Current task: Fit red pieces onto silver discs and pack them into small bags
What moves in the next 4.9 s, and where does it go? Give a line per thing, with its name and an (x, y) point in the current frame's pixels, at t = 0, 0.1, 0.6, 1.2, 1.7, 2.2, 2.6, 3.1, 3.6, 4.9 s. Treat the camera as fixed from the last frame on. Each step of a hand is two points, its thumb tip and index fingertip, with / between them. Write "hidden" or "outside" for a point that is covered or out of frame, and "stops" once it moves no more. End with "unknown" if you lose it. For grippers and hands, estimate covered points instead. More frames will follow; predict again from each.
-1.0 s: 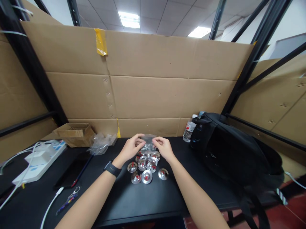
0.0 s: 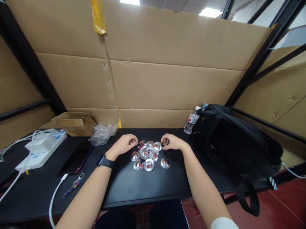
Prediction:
silver disc: (165, 163) (165, 163) (149, 140) (145, 139) (164, 137) (167, 138) (167, 144) hidden hidden hidden
silver disc: (135, 156) (135, 156) (135, 156) (135, 156) (135, 156) (136, 155) (137, 143) (147, 139) (152, 137) (158, 142)
small red piece: (166, 163) (165, 162) (158, 152) (150, 140) (125, 144) hidden hidden hidden hidden hidden
left hand: (137, 142)/(138, 143) (137, 142)/(138, 143) (147, 142)/(149, 140) (145, 140)/(145, 135) (126, 142)/(128, 140) (138, 153)/(138, 154) (143, 144)/(145, 145) (148, 141)/(149, 139) (136, 143)/(137, 146) (138, 142)/(139, 144)
right hand: (164, 151)/(161, 145) (165, 160)/(162, 154) (150, 141)/(151, 141) (144, 146)/(147, 137) (161, 144)/(161, 137) (162, 143)/(160, 137) (142, 153)/(142, 146) (148, 141)/(149, 135) (154, 141)/(154, 135) (158, 144)/(156, 144)

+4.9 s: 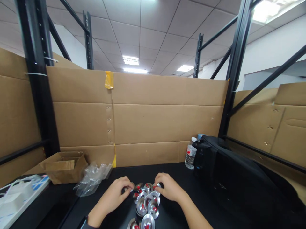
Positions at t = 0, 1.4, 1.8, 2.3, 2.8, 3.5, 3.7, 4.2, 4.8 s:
silver disc: (157, 186) (141, 190) (168, 183) (167, 187) (169, 188) (169, 188) (169, 188) hidden hidden
silver disc: (129, 187) (129, 187) (129, 187) (130, 187) (135, 186) (145, 183) (148, 186) (168, 186) (167, 186)
small red piece: hidden (139, 188) (116, 191) hidden hidden hidden hidden hidden hidden
small red piece: hidden hidden (129, 187) (132, 185) (134, 182) (144, 183) (147, 186) (118, 194) hidden
left hand: (133, 187)/(134, 191) (135, 191)/(136, 194) (110, 193)/(110, 195) (126, 189)/(129, 189) (136, 183)/(137, 186) (144, 187)/(144, 190) (143, 188)/(143, 191) (113, 195)/(117, 193) (135, 193)/(142, 188)
right hand: (157, 189)/(155, 189) (145, 192)/(146, 184) (170, 186)/(166, 181) (170, 195)/(165, 183) (144, 193)/(141, 186) (144, 190)/(149, 188) (142, 195)/(148, 184) (169, 193)/(166, 181) (167, 196)/(163, 184)

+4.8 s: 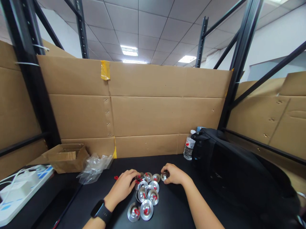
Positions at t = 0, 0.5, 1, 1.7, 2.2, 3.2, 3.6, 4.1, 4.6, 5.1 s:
silver disc: (139, 177) (138, 169) (141, 170) (153, 165) (166, 177) (166, 179) hidden hidden hidden hidden
silver disc: hidden hidden hidden (143, 187) (143, 187) (146, 186) (146, 186) (144, 184) (145, 176) (146, 176)
small red piece: hidden (138, 173) (145, 169) (132, 177) hidden hidden hidden hidden hidden hidden
left hand: (135, 181)/(142, 177) (134, 170)/(137, 170) (140, 170)/(142, 169) (126, 179)/(129, 178) (134, 187)/(142, 178) (144, 187)/(151, 186) (144, 186)/(147, 187) (143, 184)/(145, 187) (146, 173)/(146, 177) (145, 177)/(145, 177)
right hand: (165, 184)/(161, 174) (154, 175)/(152, 169) (141, 180)/(141, 167) (154, 175)/(152, 165) (168, 185)/(164, 175) (162, 175)/(160, 171) (159, 177)/(157, 173) (154, 180)/(148, 175) (144, 184)/(143, 171) (143, 187)/(142, 173)

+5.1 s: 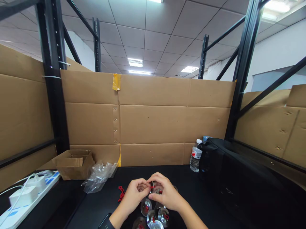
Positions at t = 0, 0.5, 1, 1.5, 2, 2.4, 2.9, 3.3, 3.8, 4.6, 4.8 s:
silver disc: (153, 187) (171, 187) (172, 188) (173, 189) (174, 190) (174, 190) (174, 190) (174, 190) hidden hidden hidden
silver disc: hidden (141, 195) (140, 195) (138, 191) (144, 189) (149, 181) (148, 188) (173, 182) (172, 188) (173, 192) hidden
silver disc: hidden (142, 187) (142, 187) (142, 187) (142, 187) (142, 187) (142, 187) (142, 187) (143, 187) (142, 181) (152, 184)
small red piece: (151, 188) (123, 193) hidden hidden hidden hidden hidden hidden hidden hidden hidden
small red piece: hidden (140, 196) hidden hidden hidden (151, 178) (147, 188) (124, 193) hidden hidden hidden
small red piece: hidden hidden hidden hidden hidden hidden hidden (140, 189) (143, 187) (149, 185) (150, 184)
left hand: (151, 189)/(150, 189) (122, 190)/(123, 192) (144, 198)/(148, 197) (140, 187)/(142, 190) (149, 188)/(148, 188) (143, 181)/(145, 181) (143, 189)/(144, 191) (123, 190)/(125, 190) (141, 193)/(148, 195) (140, 182)/(145, 181) (150, 183)/(149, 180)
right hand: (149, 199)/(147, 184) (173, 199)/(169, 185) (173, 199)/(169, 185) (163, 190)/(160, 182) (147, 207)/(148, 192) (149, 193)/(151, 181) (149, 199)/(147, 181) (174, 193)/(171, 182) (170, 196)/(167, 182) (164, 184)/(160, 175) (153, 201)/(150, 178)

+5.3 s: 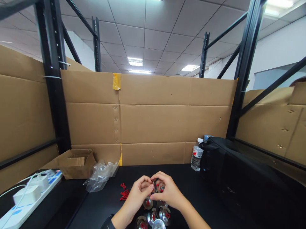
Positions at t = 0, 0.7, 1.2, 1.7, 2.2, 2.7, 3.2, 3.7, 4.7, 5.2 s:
silver disc: (155, 186) (173, 188) (174, 188) (175, 190) (175, 190) (175, 190) hidden hidden hidden hidden
silver disc: (148, 204) (148, 204) (148, 202) (144, 197) (153, 187) (153, 190) (174, 186) (175, 187) (175, 189) hidden
silver disc: (154, 187) (154, 187) (154, 187) (154, 187) (154, 187) (154, 187) (154, 187) (154, 187) (149, 184) (164, 176)
small red piece: (153, 184) (126, 186) hidden hidden hidden hidden hidden hidden hidden hidden
small red piece: (147, 203) (147, 203) (149, 198) (150, 192) (152, 187) (149, 190) (125, 189) hidden hidden hidden
small red piece: hidden (154, 188) (154, 188) (154, 188) (154, 188) (154, 188) (154, 188) (154, 188) (148, 183) (131, 184)
left hand: (154, 185)/(151, 184) (125, 189)/(131, 185) (148, 204)/(152, 208) (143, 194)/(144, 198) (149, 187)/(147, 186) (150, 192)/(148, 190) (126, 188)/(127, 189) (125, 198)/(130, 184) (147, 185)/(147, 187) (128, 183)/(130, 184)
right hand: (150, 201)/(150, 182) (175, 198)/(171, 184) (175, 199)/(169, 184) (166, 186)/(163, 178) (150, 197)/(148, 182) (153, 199)/(147, 185) (175, 194)/(170, 185) (165, 187)/(162, 181) (147, 195)/(146, 180) (164, 187)/(160, 174)

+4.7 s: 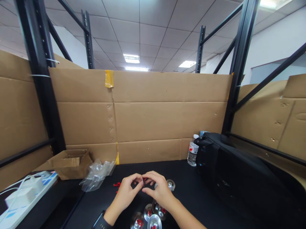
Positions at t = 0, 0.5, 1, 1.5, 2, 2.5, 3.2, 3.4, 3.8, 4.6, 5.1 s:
silver disc: (144, 181) (160, 173) (169, 183) hidden hidden hidden hidden hidden hidden hidden hidden
silver disc: (159, 186) (159, 186) (159, 186) (159, 185) (156, 177) (148, 172) (149, 182) (145, 179) (156, 178) (169, 183) (169, 182)
small red piece: (143, 181) (127, 182) hidden hidden hidden hidden hidden hidden hidden hidden hidden
small red piece: hidden hidden (158, 187) (159, 186) (159, 175) (148, 174) (147, 185) (144, 183) (132, 177) hidden hidden
left hand: (143, 182)/(143, 184) (124, 181)/(126, 181) (119, 183)/(121, 183) (126, 181)/(127, 182) (134, 185)/(135, 186) (146, 178)/(149, 174) (147, 184)/(148, 184) (145, 183)/(147, 184) (132, 177)/(134, 177) (139, 191)/(142, 192) (136, 188)/(139, 190)
right hand: (142, 192)/(142, 177) (160, 183)/(156, 170) (170, 193)/(165, 180) (161, 185)/(156, 187) (158, 178)/(157, 179) (150, 176)/(149, 178) (142, 196)/(142, 176) (144, 187)/(141, 180) (154, 180)/(151, 176) (169, 180)/(167, 176) (163, 205)/(151, 199)

